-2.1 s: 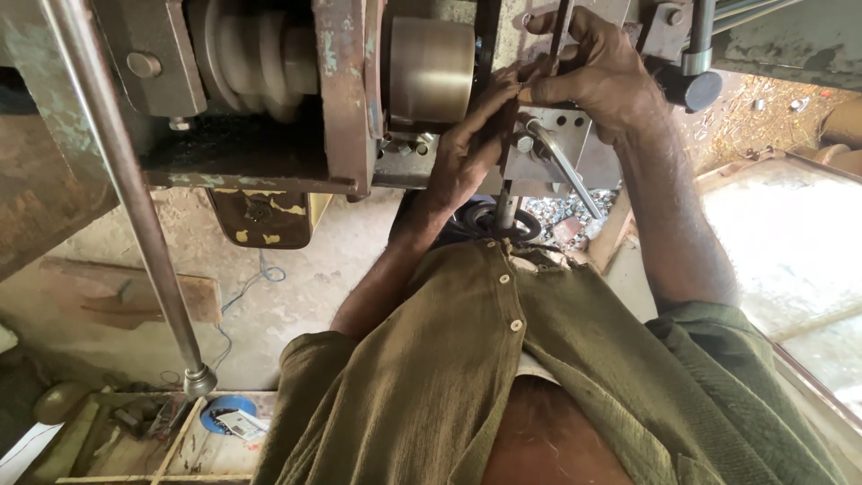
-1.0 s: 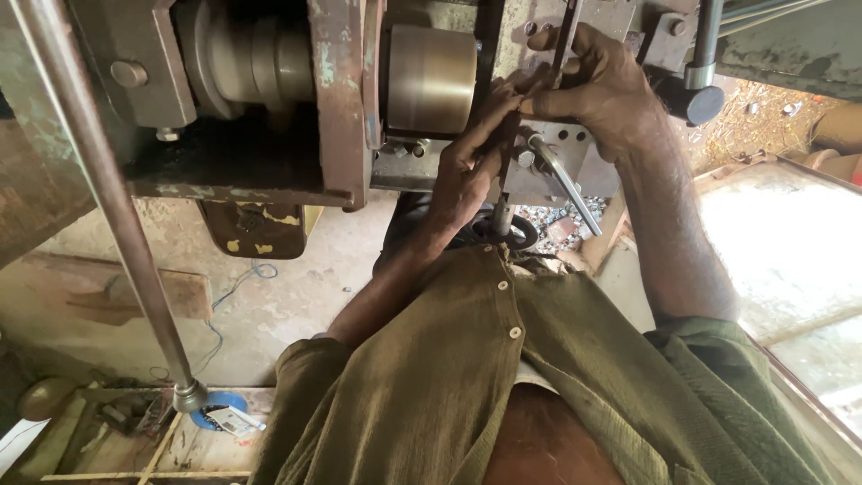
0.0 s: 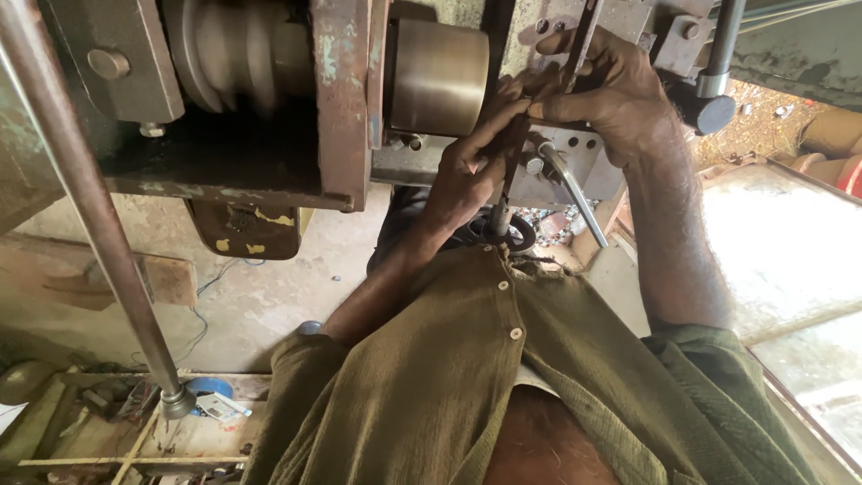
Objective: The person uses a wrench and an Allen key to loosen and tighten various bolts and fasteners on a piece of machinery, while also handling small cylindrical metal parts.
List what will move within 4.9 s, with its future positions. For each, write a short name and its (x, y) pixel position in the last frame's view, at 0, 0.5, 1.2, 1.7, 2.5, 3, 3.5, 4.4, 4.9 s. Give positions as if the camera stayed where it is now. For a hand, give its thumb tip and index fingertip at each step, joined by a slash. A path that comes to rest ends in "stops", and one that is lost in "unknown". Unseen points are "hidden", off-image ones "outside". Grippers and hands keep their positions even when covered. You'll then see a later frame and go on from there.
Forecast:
long steel Allen key: (575, 193) (575, 193) (575, 193) (575, 193) (574, 186) (560, 192) (560, 193) (548, 194) (515, 184)
right hand: (542, 112)/(541, 51) (542, 112)/(545, 46) (546, 114)/(541, 45) (576, 104)/(582, 52) (590, 233)/(604, 234) (514, 259)/(533, 241) (514, 256)/(538, 239) (500, 255)/(506, 243) (451, 228)/(453, 200)

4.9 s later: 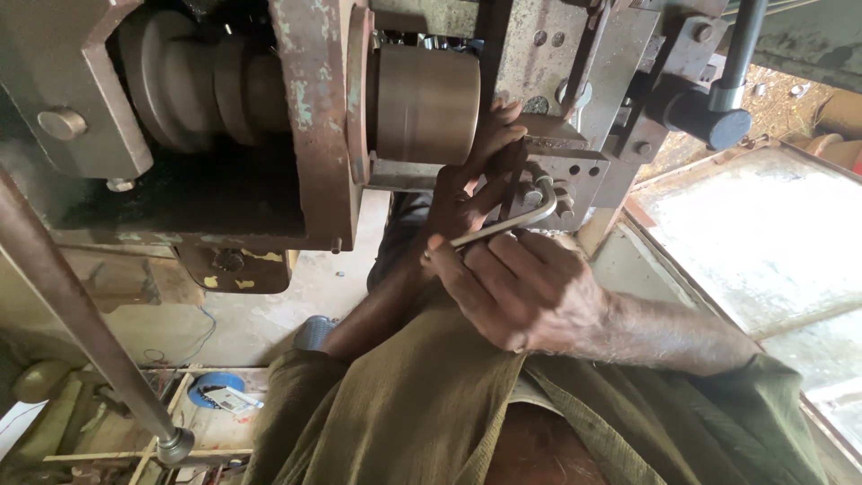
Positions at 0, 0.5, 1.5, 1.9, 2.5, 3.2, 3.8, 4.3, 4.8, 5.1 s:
long steel Allen key: (504, 225) hidden hidden (598, 173) (606, 183) (608, 192) (620, 184) (632, 186) (633, 194) (633, 194)
left hand: (511, 183)/(519, 133) (502, 185)/(514, 130) (515, 184)/(521, 132) (506, 188)/(518, 135) (505, 189)/(524, 136) (511, 181)/(519, 127) (375, 179)/(374, 173) (349, 156)/(356, 164) (384, 169)/(361, 158) (464, 259)/(465, 236)
right hand: (440, 267)/(440, 242) (542, 88)/(550, 72) (446, 177)/(451, 173) (636, 103)/(645, 96) (588, 217)/(658, 159) (583, 213)/(648, 185) (604, 198)/(668, 157) (585, 202)/(656, 154) (565, 269)/(612, 264) (479, 280)/(495, 243)

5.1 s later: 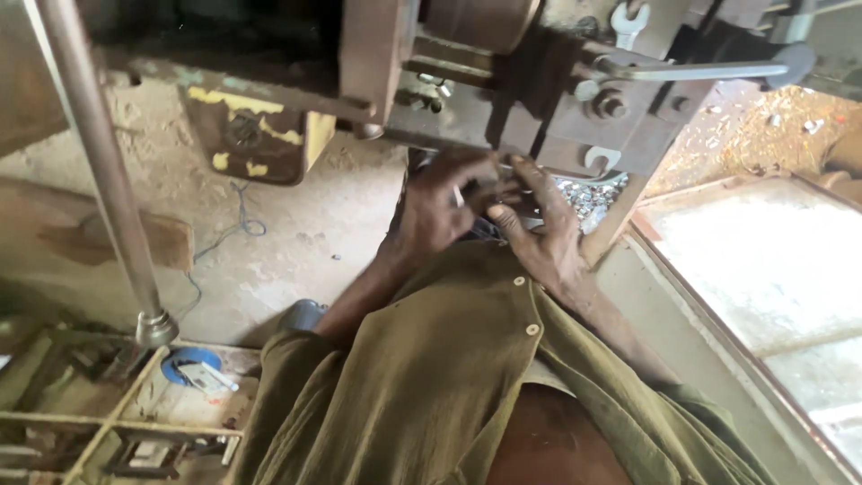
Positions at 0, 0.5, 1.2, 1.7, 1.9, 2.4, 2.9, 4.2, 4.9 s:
small shiny metal bushing: (504, 171) (640, 182) (615, 30) (580, 30) (579, 33) (580, 38) (582, 35) stops
left hand: (483, 187)/(489, 156) (534, 214)/(509, 156) (582, 148)/(552, 37) (585, 137)/(554, 35) (584, 138)/(554, 36) (584, 139)/(557, 31) (587, 139)/(557, 36) (586, 138)/(560, 34) (585, 143)/(561, 27)
right hand: (498, 210)/(518, 170) (637, 183)/(644, 173) (620, 41)/(627, 13) (596, 34)/outside (595, 35)/outside (596, 39)/outside (596, 37)/outside (597, 31)/outside (596, 32)/outside

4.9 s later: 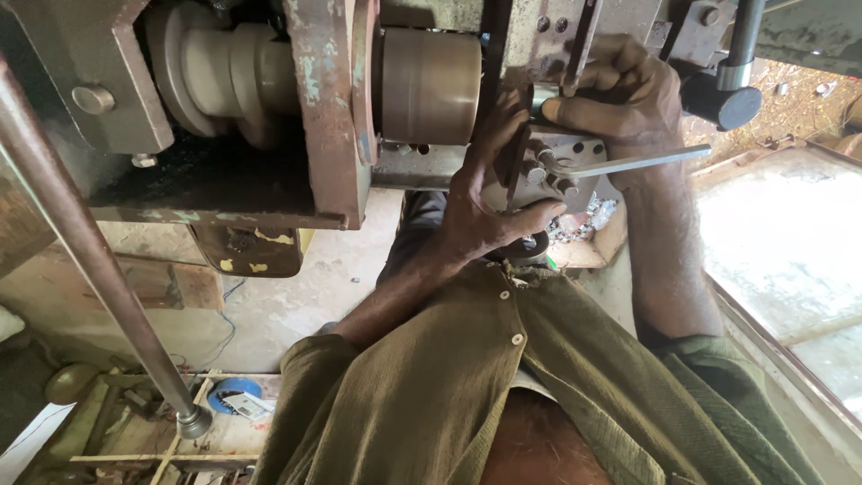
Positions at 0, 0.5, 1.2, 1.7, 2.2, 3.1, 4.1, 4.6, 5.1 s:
long steel Allen key: (629, 163) (629, 163) (628, 158) (630, 160) (640, 155) (641, 145) (614, 161) (619, 167) (621, 167)
small shiny metal bushing: (544, 98) (531, 56) stops
left hand: (557, 213)/(521, 112) (510, 203)/(512, 120) (511, 173)/(522, 122) (522, 167)/(526, 121) (521, 165)/(525, 122) (522, 167)/(522, 124) (531, 167)/(524, 122) (531, 159)/(529, 128) (517, 167)/(525, 121)
right hand: (557, 109)/(576, 59) (640, 75)/(645, 62) (808, 108)/(824, 72) (764, 143)/(697, 150) (748, 172)/(714, 172) (750, 146)/(751, 132) (624, 167)/(622, 150) (604, 170)/(620, 152) (600, 191)/(621, 155)

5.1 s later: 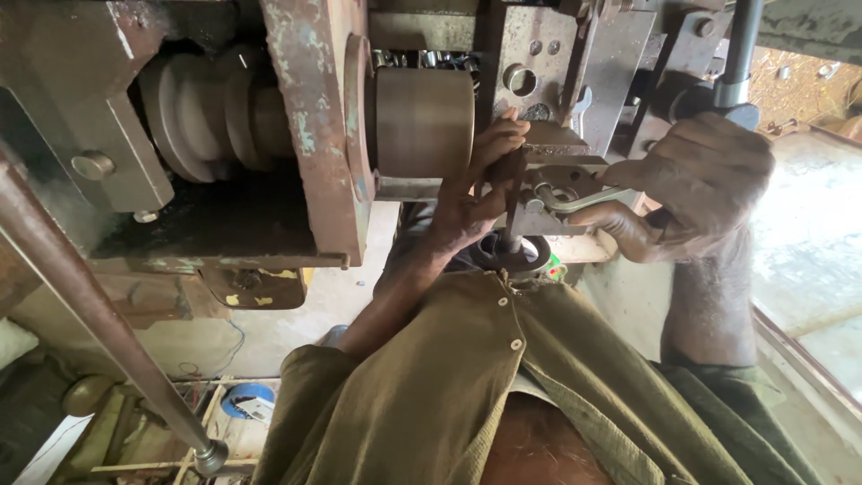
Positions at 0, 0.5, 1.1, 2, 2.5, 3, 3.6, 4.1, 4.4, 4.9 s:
long steel Allen key: (613, 193) (632, 191) (634, 177) (620, 174) (619, 184) (612, 197) (608, 209) (622, 206) (625, 209) (633, 196)
right hand: (592, 218)/(612, 180) (776, 215)/(688, 160) (844, 171)/(730, 125) (714, 121)/(666, 128) (694, 157)/(643, 156) (598, 217)/(611, 188) (569, 223)/(605, 194) (588, 222)/(619, 192) (596, 225)/(627, 194) (690, 100)/(668, 89)

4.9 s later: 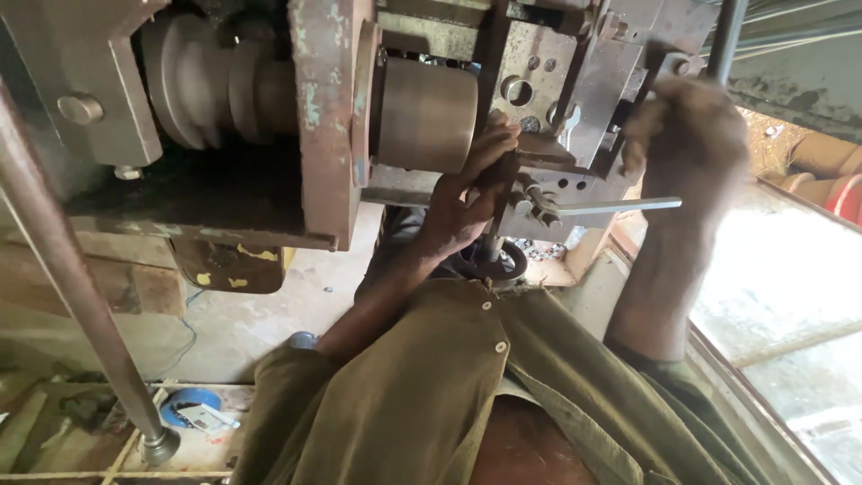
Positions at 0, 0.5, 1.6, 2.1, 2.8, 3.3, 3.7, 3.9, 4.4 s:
small shiny metal bushing: (516, 90) (516, 87) (536, 130) (540, 134) (536, 134) (539, 135) (525, 120) (532, 108) (532, 91)
left hand: (496, 194)/(514, 143) (504, 188)/(507, 145) (502, 182)/(508, 145) (505, 181)/(515, 147) (506, 181)/(515, 148) (507, 180)/(517, 146) (500, 180)/(506, 143) (502, 181)/(508, 143) (505, 186)/(513, 144)
right hand: (669, 113)/(649, 103) (520, 100)/(536, 68) (548, 151)/(561, 128) (552, 151)/(556, 124) (551, 150)/(555, 122) (551, 150)/(554, 120) (539, 136)/(547, 113) (546, 124)/(552, 102) (571, 112)/(575, 100)

